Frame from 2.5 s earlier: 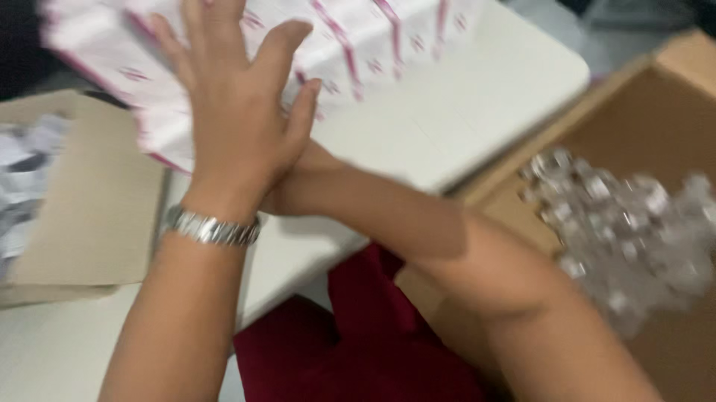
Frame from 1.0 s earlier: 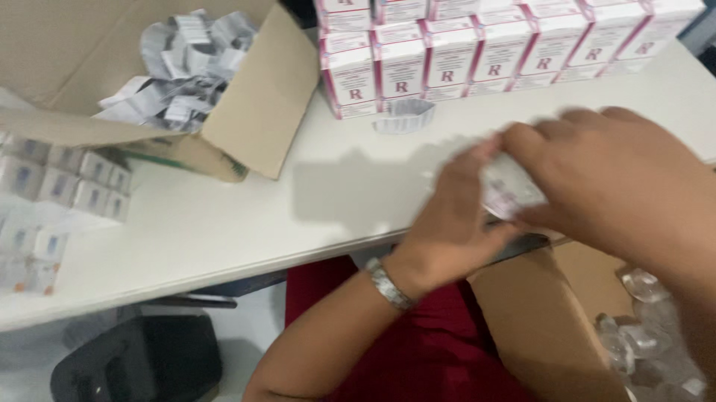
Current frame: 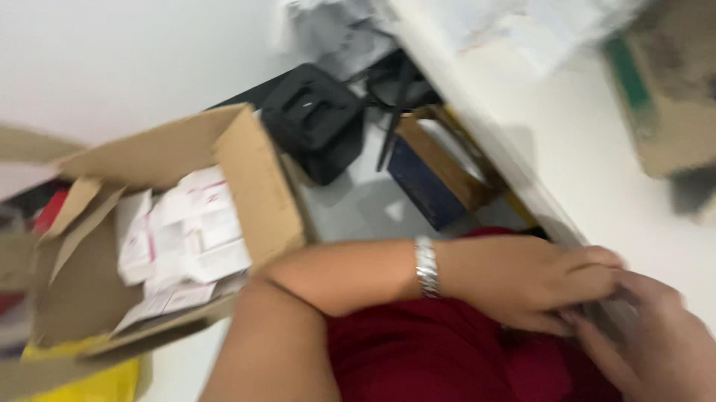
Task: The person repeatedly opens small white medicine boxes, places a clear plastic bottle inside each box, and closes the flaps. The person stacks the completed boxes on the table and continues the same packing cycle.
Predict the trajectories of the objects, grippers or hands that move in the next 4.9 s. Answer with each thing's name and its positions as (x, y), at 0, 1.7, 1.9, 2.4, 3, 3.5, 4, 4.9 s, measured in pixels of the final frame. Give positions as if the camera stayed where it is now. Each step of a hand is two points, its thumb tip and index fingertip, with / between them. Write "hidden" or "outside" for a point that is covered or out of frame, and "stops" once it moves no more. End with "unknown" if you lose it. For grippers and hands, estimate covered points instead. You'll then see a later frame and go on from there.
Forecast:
left hand: (560, 337)/(611, 300) (611, 243)/(662, 229) outside outside outside outside outside outside
right hand: (579, 323)/(607, 279) outside outside outside outside outside outside outside

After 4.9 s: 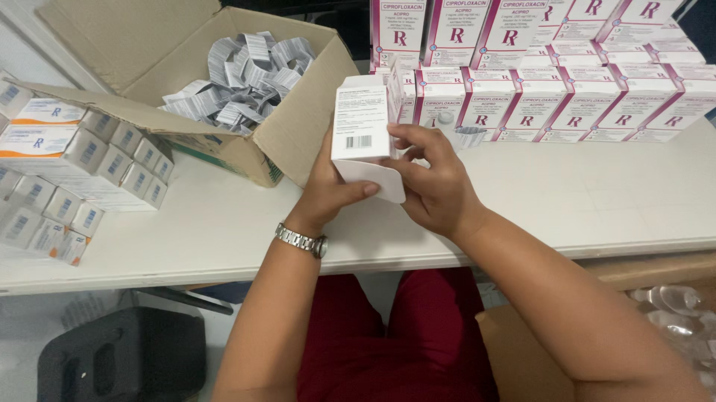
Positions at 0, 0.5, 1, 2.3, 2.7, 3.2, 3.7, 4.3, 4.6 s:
white and magenta medicine box: (366, 126) (384, 128) (400, 135) (364, 125) (386, 138) (376, 150) (381, 147) stops
left hand: (385, 186)/(356, 95) (380, 186)/(344, 101) (380, 188)/(367, 120) (377, 165)/(322, 105) (396, 188)/(370, 146) (398, 172)/(351, 109) (403, 171)/(353, 98) (405, 167)/(361, 93) (405, 166)/(361, 93)
right hand: (395, 176)/(381, 162) (368, 198)/(368, 158) (377, 194)/(384, 134) (387, 188)/(370, 176) (377, 172)/(414, 99) (413, 166)/(412, 105) (465, 150)/(463, 122) (491, 144)/(484, 141) (492, 143)/(484, 143)

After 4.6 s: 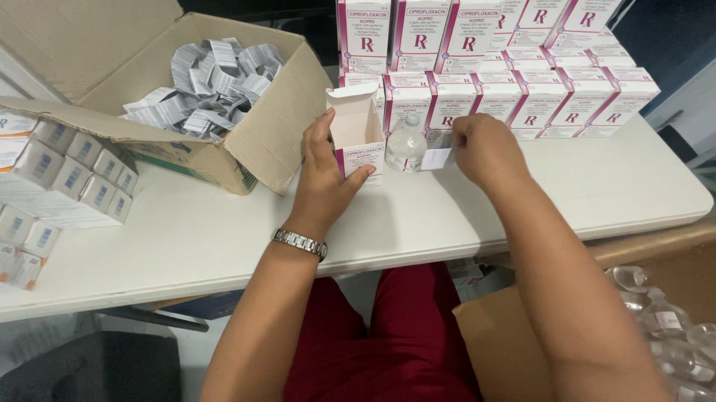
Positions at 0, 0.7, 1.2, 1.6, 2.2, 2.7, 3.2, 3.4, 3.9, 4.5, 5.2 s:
white and magenta medicine box: (357, 141) (351, 133) (334, 126) stops
clear plastic bottle: (406, 146) (406, 146) (406, 146) (410, 145) (407, 148) (416, 148) (421, 154) (425, 160) (424, 148) (419, 157) (419, 156)
folded paper leaflet: (437, 151) (430, 164) (438, 147) (440, 130) (436, 180) (446, 155) (390, 153) (396, 157) (400, 146) (395, 149) (399, 169)
left hand: (379, 166)/(333, 95) (354, 156)/(339, 123) (393, 210)/(405, 170) (397, 210)/(403, 175) (396, 208)/(396, 148) (397, 210)/(404, 153) (397, 213)/(406, 173) (393, 206)/(397, 171) (394, 210)/(406, 164) (398, 205)/(391, 155) (398, 211)/(396, 163)
right hand: (459, 142)/(452, 142) (437, 139)/(429, 135) (434, 151)/(441, 137) (453, 160)/(443, 134) (451, 192)/(423, 169) (463, 166)/(435, 121) (398, 186)/(400, 130) (408, 191)/(396, 134) (402, 180)/(419, 119) (412, 188)/(406, 137) (413, 189)/(417, 141)

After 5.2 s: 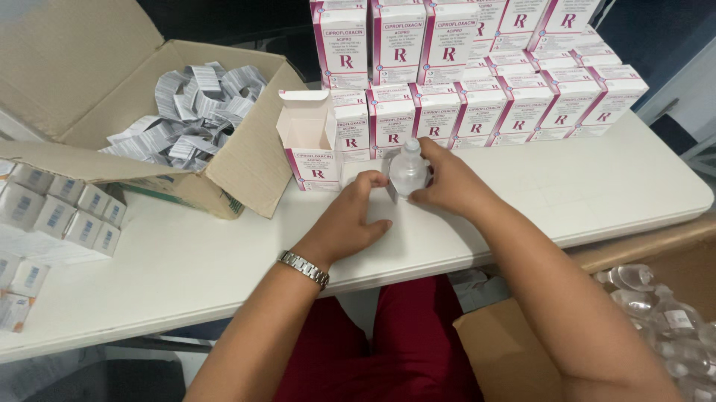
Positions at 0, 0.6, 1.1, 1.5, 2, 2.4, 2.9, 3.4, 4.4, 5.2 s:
white and magenta medicine box: (310, 146) (310, 146) (305, 147) (328, 163) (357, 183) (348, 175) (352, 174) (361, 181) (371, 179) (371, 182)
clear plastic bottle: (407, 170) (405, 165) (401, 157) (301, 166) (370, 129) (365, 152) (371, 172) (366, 174) (377, 157) hidden
folded paper leaflet: (390, 182) (391, 182) (384, 172) (284, 188) (353, 144) (350, 176) (360, 199) (369, 185) hidden hidden
left hand: (392, 224)/(388, 176) (384, 224)/(402, 183) (329, 151)/(281, 102) (378, 169)/(363, 133) (393, 200)/(335, 131) (387, 198)/(332, 139) (390, 199)/(349, 147) (395, 203)/(348, 145) (385, 197)/(359, 149) (382, 189)/(348, 132)
right hand: (407, 201)/(408, 151) (387, 197)/(414, 138) (392, 190)/(403, 137) (307, 205)/(302, 134) (360, 156)/(374, 105) (362, 183)/(360, 129) (371, 205)/(359, 150) (366, 210)/(359, 156) (379, 159)/(377, 143) (367, 166)/(347, 148)

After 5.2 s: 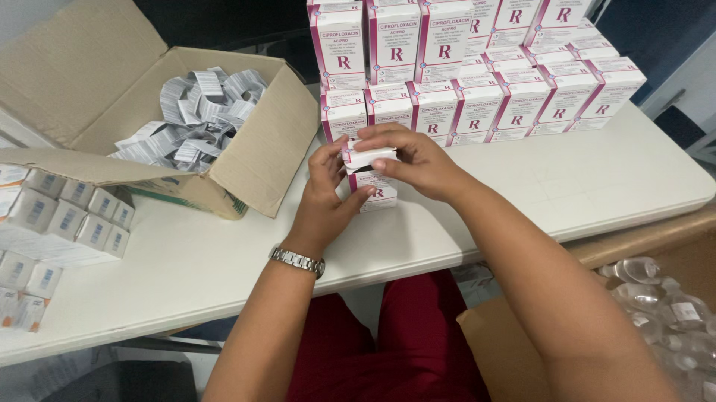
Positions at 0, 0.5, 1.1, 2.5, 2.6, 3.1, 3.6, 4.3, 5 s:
white and magenta medicine box: (370, 175) (370, 177) (371, 175) (466, 102) (515, 42) (492, 30) hidden hidden hidden
left hand: (383, 184)/(347, 128) (380, 186)/(357, 138) (378, 187)/(360, 150) (374, 198)/(346, 158) (377, 202)/(355, 160) (384, 220)/(376, 177) (386, 219)/(391, 188) (544, 325)/(548, 321) (624, 307)/(615, 254)
right hand: (367, 161)/(347, 145) (366, 156)/(348, 150) (373, 156)/(361, 151) (467, 120)/(480, 81) (508, 65)/(535, 23) (471, 26)/outside (506, 127)/(508, 74) (536, 347)/(531, 338) (605, 289)/(570, 248)

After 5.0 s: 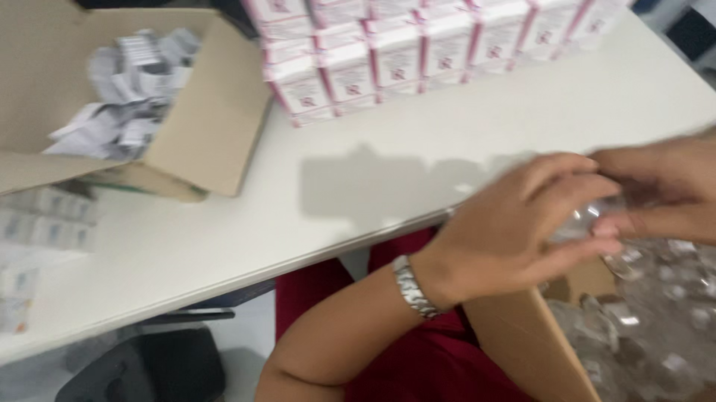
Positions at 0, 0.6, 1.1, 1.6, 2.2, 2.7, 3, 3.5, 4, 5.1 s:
clear plastic bottle: (585, 216) (319, 157) stops
folded paper leaflet: hidden hidden hidden (244, 79) (284, 127) stops
white and magenta medicine box: hidden hidden hidden hidden hidden hidden hidden outside hidden (408, 14)
left hand: (599, 252)/(593, 195) (318, 117)/(303, 88) (160, 64)/(112, 35) (202, 66)/(187, 43) (285, 217)/(265, 183) outside outside outside outside (439, 109)/(333, 23)
right hand: (589, 228)/(556, 187) (344, 184)/(328, 138) (344, 185)/(322, 129) (334, 155)/(323, 83) (321, 176)/(309, 163) outside outside outside (217, 337)/(187, 331) (428, 70)/outside

